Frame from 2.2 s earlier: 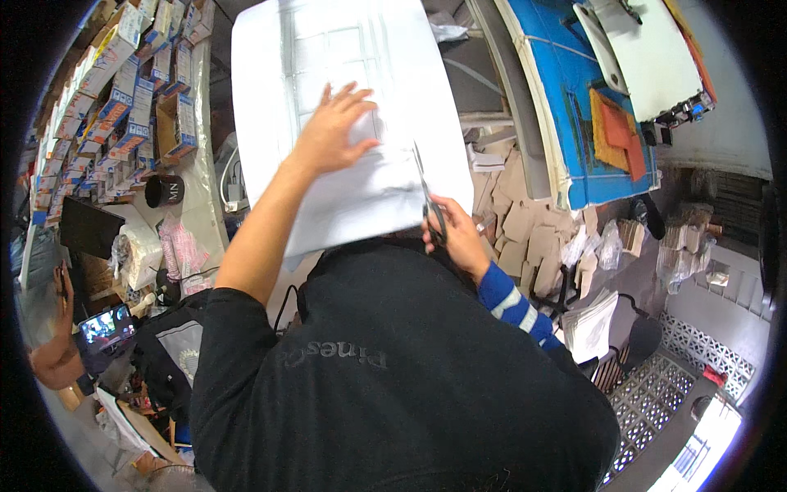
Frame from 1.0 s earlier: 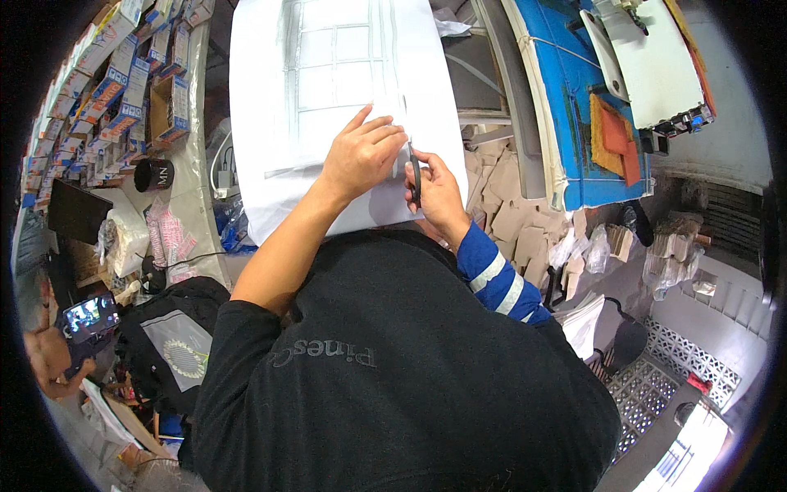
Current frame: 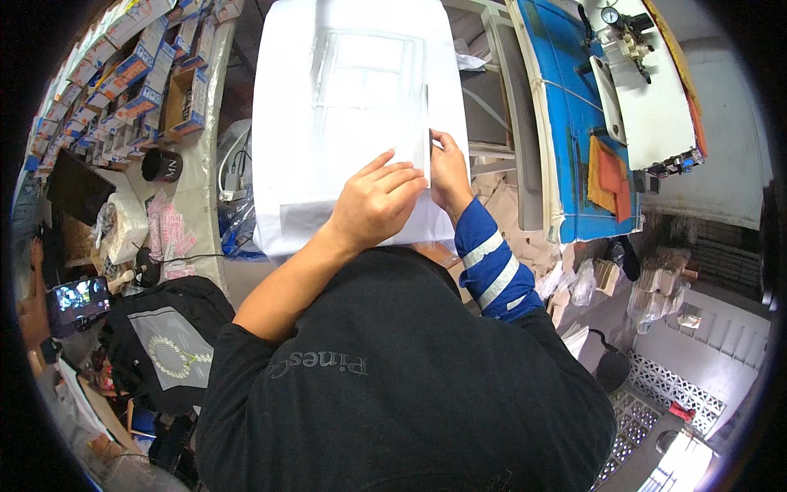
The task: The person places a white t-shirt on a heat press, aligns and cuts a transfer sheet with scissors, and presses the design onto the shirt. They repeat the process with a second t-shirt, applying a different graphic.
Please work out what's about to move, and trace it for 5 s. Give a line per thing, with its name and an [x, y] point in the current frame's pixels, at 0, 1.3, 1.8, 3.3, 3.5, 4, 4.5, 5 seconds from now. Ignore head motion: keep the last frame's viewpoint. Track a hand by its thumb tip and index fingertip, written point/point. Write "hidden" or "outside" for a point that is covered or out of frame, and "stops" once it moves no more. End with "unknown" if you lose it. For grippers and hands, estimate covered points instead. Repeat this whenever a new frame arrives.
black-handled scissors: [429, 133] [438, 93] [425, 217] [405, 213] [407, 211] [407, 211] [409, 188] [412, 162]
clear transfer sheet with tennis court design: [363, 117] [357, 124] [314, 104] [322, 125] [322, 121] [324, 119] [325, 125] [324, 133]
left hand: [412, 189]/[423, 184] [404, 233]/[406, 214] [297, 125]/[286, 93] [388, 171]/[395, 159] [389, 168]/[395, 157] [390, 165]/[396, 156] [391, 170]/[400, 160] [390, 174]/[402, 163]
right hand: [422, 137]/[421, 133] [431, 92]/[432, 92] [436, 233]/[428, 218] [400, 223]/[402, 207] [399, 222]/[403, 206] [399, 222]/[402, 206] [403, 197]/[404, 187] [408, 177]/[406, 165]

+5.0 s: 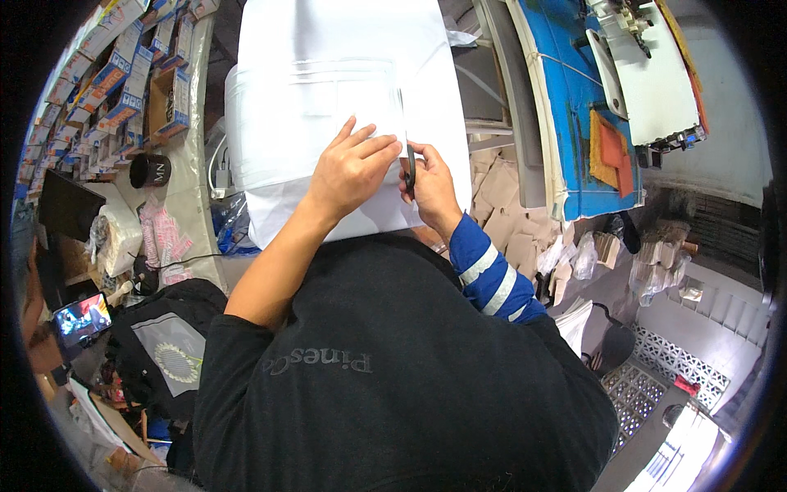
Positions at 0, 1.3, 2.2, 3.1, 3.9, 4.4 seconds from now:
black-handled scissors: [407, 144] [411, 194] [400, 189] [401, 177] [398, 127] [399, 104]
clear transfer sheet with tennis court design: [314, 121] [330, 68] [323, 75] [327, 84] [323, 101] [319, 108]
left hand: [385, 158]/[397, 145] [382, 155]/[385, 129] [378, 156]/[379, 151] [380, 158]/[383, 153] [377, 178]/[380, 174] [379, 190]/[380, 188]
right hand: [404, 159]/[401, 147] [410, 210]/[407, 194] [396, 202]/[394, 188] [390, 185]/[389, 175] [397, 140]/[389, 134] [396, 112]/[391, 107]

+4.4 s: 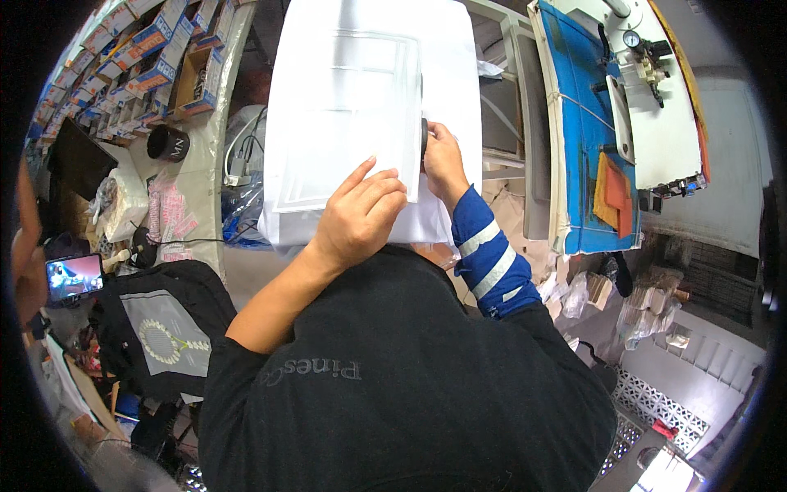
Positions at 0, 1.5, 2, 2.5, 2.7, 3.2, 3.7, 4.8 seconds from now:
black-handled scissors: [423, 123] [517, 204] hidden hidden hidden hidden hidden hidden
clear transfer sheet with tennis court design: [354, 113] [348, 112] [363, 127] [362, 131] [370, 132] [367, 124] [359, 114] [370, 131]
left hand: [398, 201]/[400, 199] [233, 135]/[242, 130] [268, 148]/[262, 144] [270, 178]/[287, 179] [273, 170]/[293, 172] [278, 168]/[290, 168] [269, 170]/[278, 165] [270, 188]/[289, 187]
right hand: [419, 131]/[415, 125] [513, 224]/[520, 204] unknown

